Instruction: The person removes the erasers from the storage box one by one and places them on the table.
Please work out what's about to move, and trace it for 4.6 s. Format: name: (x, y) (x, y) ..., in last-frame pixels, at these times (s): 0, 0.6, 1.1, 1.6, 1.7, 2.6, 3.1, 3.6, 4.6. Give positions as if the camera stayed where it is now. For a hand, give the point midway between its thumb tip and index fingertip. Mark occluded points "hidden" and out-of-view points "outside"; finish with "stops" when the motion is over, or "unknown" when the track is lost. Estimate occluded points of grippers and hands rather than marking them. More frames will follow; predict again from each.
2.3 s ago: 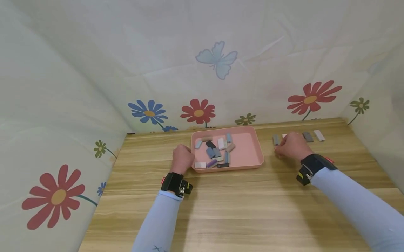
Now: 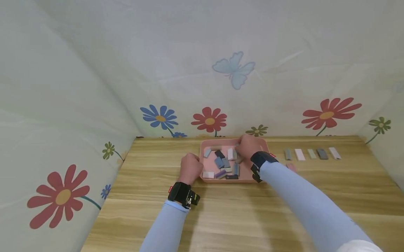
light blue eraser: (238, 148) (240, 148) (253, 144) (267, 138) (280, 137) (303, 161) (302, 163) (304, 166) (304, 166)
right hand: (240, 145) (243, 147) (250, 149) (268, 139) (280, 137) (302, 161) (301, 162) (301, 157) (241, 160)

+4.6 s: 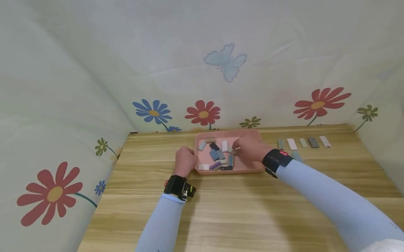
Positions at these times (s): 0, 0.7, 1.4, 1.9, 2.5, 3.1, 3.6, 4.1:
brown eraser: (236, 152) (241, 154) (241, 152) (241, 154) (264, 144) (313, 146) (307, 152) (307, 153)
right hand: (235, 152) (240, 153) (239, 151) (240, 154) (263, 143) (311, 145) (305, 149) (304, 149)

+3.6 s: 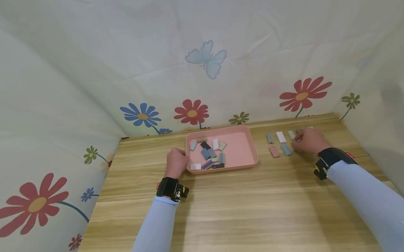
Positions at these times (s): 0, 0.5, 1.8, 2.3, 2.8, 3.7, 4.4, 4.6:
pale green eraser: (223, 146) (223, 146) (223, 146) (221, 146) (221, 148) (227, 149) (243, 135) (264, 128)
right hand: (294, 142) (293, 143) (228, 138) (223, 146) (222, 148) (227, 150) (244, 136) (263, 129)

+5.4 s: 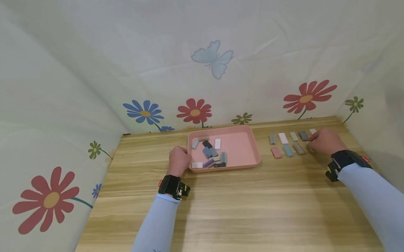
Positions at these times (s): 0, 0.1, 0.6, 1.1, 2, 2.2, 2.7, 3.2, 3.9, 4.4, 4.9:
white eraser: (218, 143) (218, 143) (218, 143) (218, 143) (218, 143) (218, 143) (216, 142) (219, 142) (236, 138) (249, 134) (294, 131)
right hand: (307, 142) (307, 143) (306, 143) (306, 144) (233, 131) (225, 136) (217, 139) (221, 142) (232, 147) (250, 135) (291, 132)

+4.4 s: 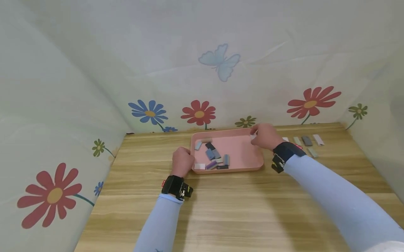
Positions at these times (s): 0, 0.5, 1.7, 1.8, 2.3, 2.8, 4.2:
white eraser: (253, 137) (298, 135) (323, 151) stops
left hand: (196, 158) (196, 158) (196, 158) (196, 157) (197, 156) (208, 146) (219, 152)
right hand: (253, 138) (294, 136) (319, 148) (319, 149) (317, 144) (271, 136) (262, 147)

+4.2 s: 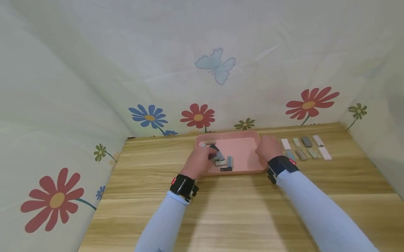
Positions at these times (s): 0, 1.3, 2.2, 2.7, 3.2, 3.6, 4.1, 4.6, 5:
teal striped eraser: (230, 162) (230, 162) hidden hidden (234, 150) (186, 134) (173, 148) stops
left hand: (219, 155) (188, 150) (234, 155) (238, 157) (235, 149) (193, 133) (179, 147) stops

